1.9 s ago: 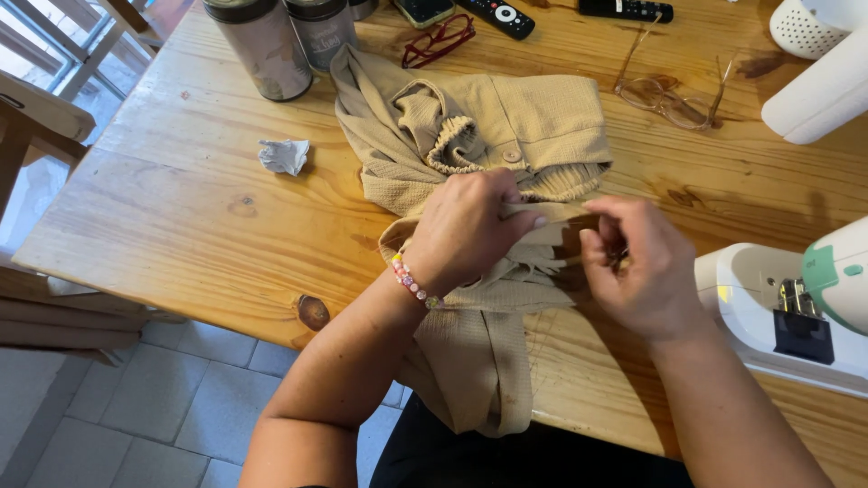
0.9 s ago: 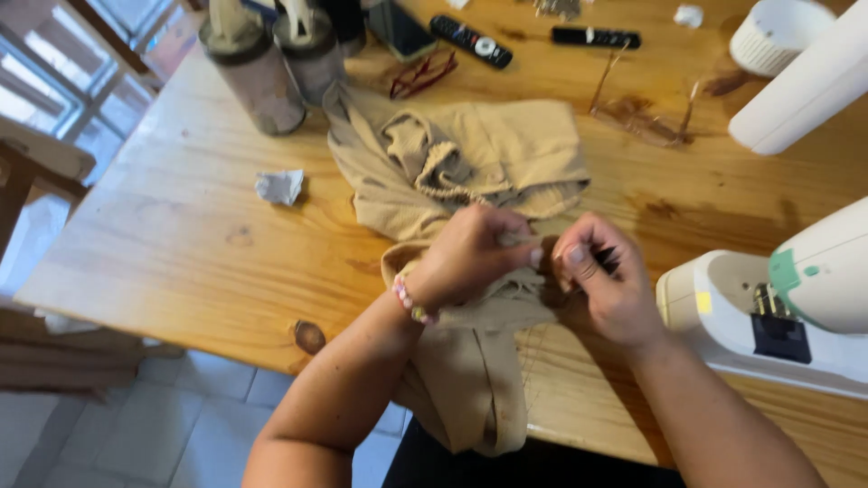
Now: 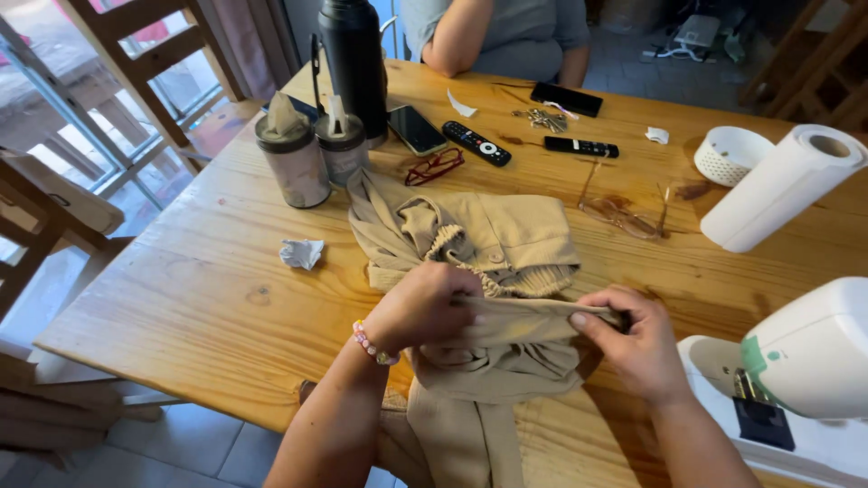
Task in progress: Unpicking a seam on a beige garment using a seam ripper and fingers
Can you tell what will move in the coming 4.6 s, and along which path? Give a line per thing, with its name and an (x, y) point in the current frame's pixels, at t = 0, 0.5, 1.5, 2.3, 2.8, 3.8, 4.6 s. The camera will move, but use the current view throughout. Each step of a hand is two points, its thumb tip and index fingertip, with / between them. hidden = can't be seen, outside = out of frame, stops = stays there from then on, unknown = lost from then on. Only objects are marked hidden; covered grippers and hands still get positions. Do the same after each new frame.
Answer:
beige garment: (475, 268) (471, 285) (480, 269) (472, 276) (461, 279) (463, 288) (459, 290)
small dark seam ripper: (624, 323) (628, 322) (620, 329) (639, 308) (585, 334) (601, 372) (584, 366)
left hand: (461, 314)/(465, 312) (478, 299)/(451, 304) (504, 315)/(502, 306) (412, 248)/(412, 243) (551, 316)/(543, 345) (543, 320)/(516, 335) (540, 329)/(529, 344)
right hand: (575, 315)/(579, 312) (581, 316)/(590, 310) (553, 334)/(561, 329) (595, 296)/(602, 294) (563, 309)/(573, 309) (559, 350)/(555, 332) (557, 335)/(542, 338)

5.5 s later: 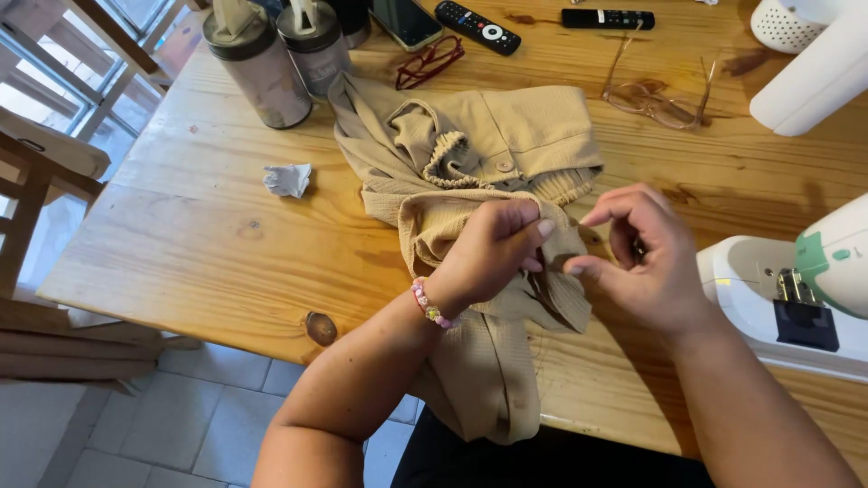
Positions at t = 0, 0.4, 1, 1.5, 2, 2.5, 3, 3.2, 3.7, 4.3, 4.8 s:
beige garment: (468, 197) (474, 201) (468, 198) (467, 202) (474, 199) (469, 204) (460, 200) (470, 200) (471, 202) (460, 204) (444, 197)
small dark seam ripper: (636, 251) (616, 241) (632, 234) (644, 230) (614, 236) (592, 263) (625, 219) (632, 226) (634, 239) (613, 236) (632, 235)
left hand: (553, 226)/(531, 248) (563, 233)/(543, 255) (574, 262)/(566, 279) (557, 232)/(546, 251) (582, 264)/(551, 258) (577, 270)/(532, 270) (568, 244)/(557, 247) (558, 248)/(555, 237) (563, 255)/(563, 247) (574, 266)/(555, 269) (542, 232)/(548, 183)
right hand: (565, 263)/(588, 226) (578, 224)/(591, 235) (589, 209)/(610, 217) (588, 238)/(593, 202) (576, 223)/(586, 233) (564, 238)/(590, 243) (596, 204)/(604, 216) (610, 202)/(606, 219) (578, 235)/(595, 235) (588, 208)/(608, 213) (594, 223)/(585, 209)

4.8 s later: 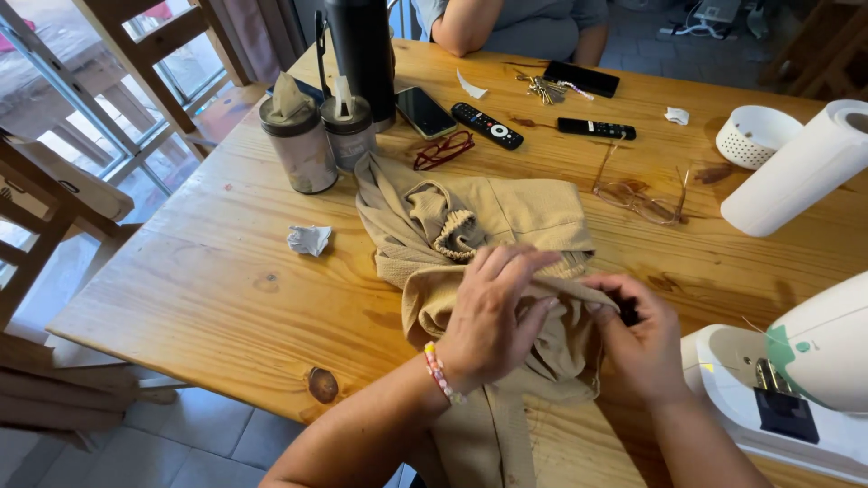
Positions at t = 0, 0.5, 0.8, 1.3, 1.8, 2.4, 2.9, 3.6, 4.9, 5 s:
beige garment: (461, 264) (476, 249) (478, 254) (470, 261) (472, 262) (475, 269) (472, 268) (483, 278) stops
small dark seam ripper: (627, 312) (618, 309) (630, 310) (619, 315) (622, 314) (631, 314) (589, 352) (626, 358) (632, 343) (624, 348)
left hand: (548, 302)/(555, 260) (527, 281)/(524, 290) (522, 288)/(519, 297) (561, 319)/(556, 298) (558, 310)/(560, 312) (551, 319)/(549, 311) (547, 294)/(545, 309) (569, 313)/(571, 319) (562, 309)/(567, 311) (564, 310)/(565, 315)
right hand: (593, 298)/(584, 285) (580, 315)/(570, 277) (587, 305)/(587, 306) (586, 302)/(585, 327) (584, 307)/(577, 321) (595, 307)/(584, 312) (553, 324)/(548, 300) (584, 320)/(585, 322) (589, 312)/(593, 311) (579, 317)/(582, 312)

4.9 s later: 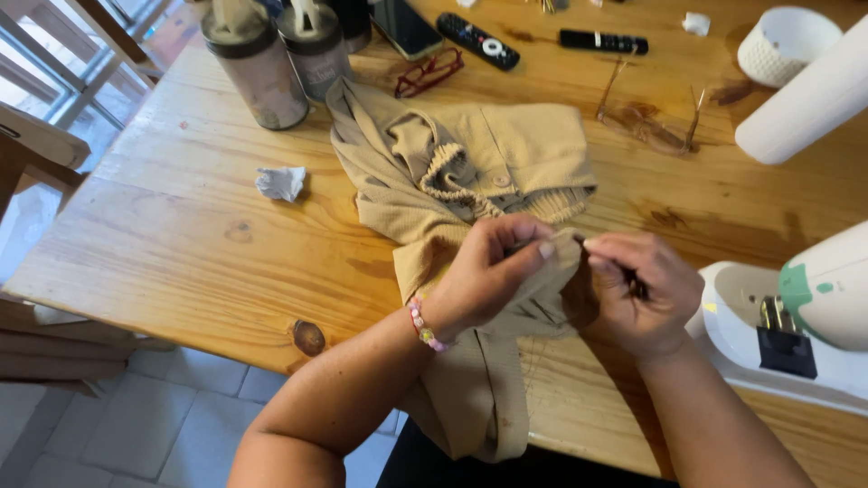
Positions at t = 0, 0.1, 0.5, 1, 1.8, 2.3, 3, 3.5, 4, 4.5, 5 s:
beige garment: (468, 211) (466, 214) (459, 213) (455, 215) (468, 213) (464, 211) (466, 210) (468, 203) (487, 243) (478, 233) (463, 189)
small dark seam ripper: (635, 285) (625, 290) (604, 304) (599, 304) (621, 301) (612, 299) (617, 302) (622, 287) (660, 256) (677, 238) (626, 279)
left hand: (559, 250)/(564, 252) (561, 251)/(562, 256) (551, 240)/(529, 264) (556, 238)/(538, 261) (558, 250)/(555, 265) (554, 250)/(554, 262) (542, 267)/(543, 264) (506, 257)/(538, 253) (497, 252)/(525, 229) (441, 240)/(510, 204) (512, 252)/(541, 215)
right hand: (589, 252)/(592, 251) (578, 258)/(580, 252) (606, 266)/(578, 256) (582, 269)/(565, 259) (578, 265)/(579, 251) (579, 264)/(583, 259) (590, 258)/(592, 257) (600, 249)/(599, 246) (644, 243)/(650, 228) (663, 225)/(668, 214) (589, 250)/(583, 231)

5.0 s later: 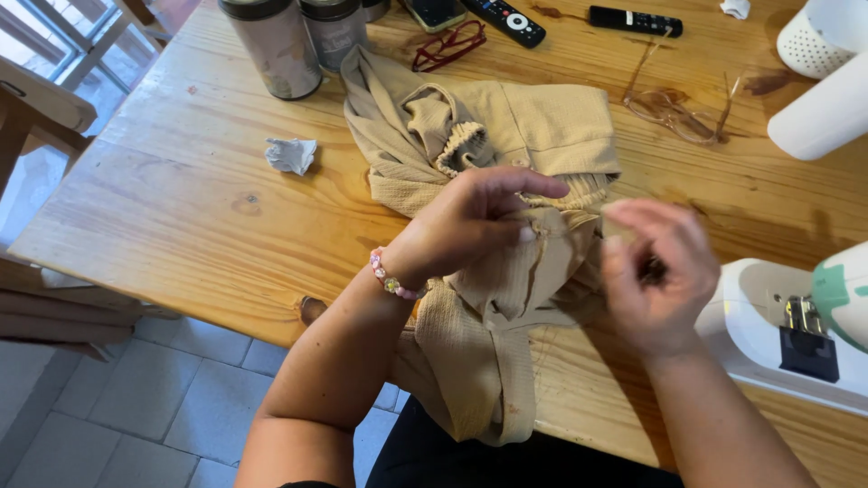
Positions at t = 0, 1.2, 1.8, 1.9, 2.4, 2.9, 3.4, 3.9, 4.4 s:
beige garment: (483, 165) (481, 195) (490, 183) (490, 184) (480, 192) (478, 191) (477, 190) (482, 182) (491, 176)
small dark seam ripper: (652, 268) (650, 259) (639, 268) (627, 278) (614, 286) (615, 287) (636, 281) (661, 249) (656, 246)
left hand: (531, 234)/(566, 197) (576, 260)/(558, 259) (570, 244)/(554, 251) (568, 242)/(553, 248) (576, 256)/(568, 257) (570, 251)/(562, 249) (571, 256)/(547, 257) (554, 252)/(572, 218) (547, 240)/(538, 242)
right hand: (615, 235)/(608, 216) (619, 236)/(613, 241) (595, 253)/(600, 226) (592, 258)/(602, 254) (575, 270)/(607, 300) (574, 269)/(609, 301) (581, 254)/(631, 292) (611, 232)/(645, 160) (602, 238)/(608, 245)

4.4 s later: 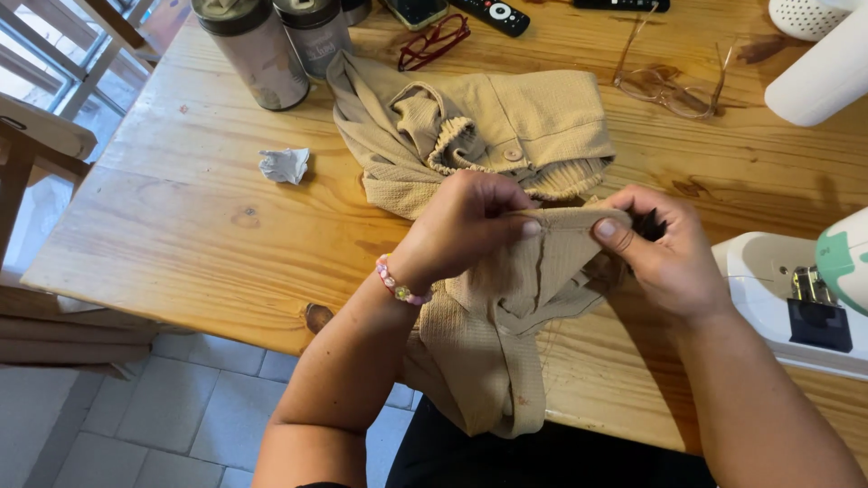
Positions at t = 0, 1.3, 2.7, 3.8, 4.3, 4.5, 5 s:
small dark seam ripper: (648, 226) (628, 235) (606, 286) (665, 234) (625, 243) (617, 237) (640, 265)
left hand: (537, 229)/(528, 232) (547, 222)/(544, 243) (560, 212)/(561, 221) (551, 235)/(544, 239) (569, 237)/(575, 231) (580, 244)/(582, 232) (563, 236)/(564, 228)
right hand: (594, 222)/(601, 229) (583, 217)/(585, 201) (566, 241)/(573, 242) (624, 206)/(637, 204) (577, 226)/(576, 220) (553, 231)/(561, 232) (592, 223)/(591, 222)

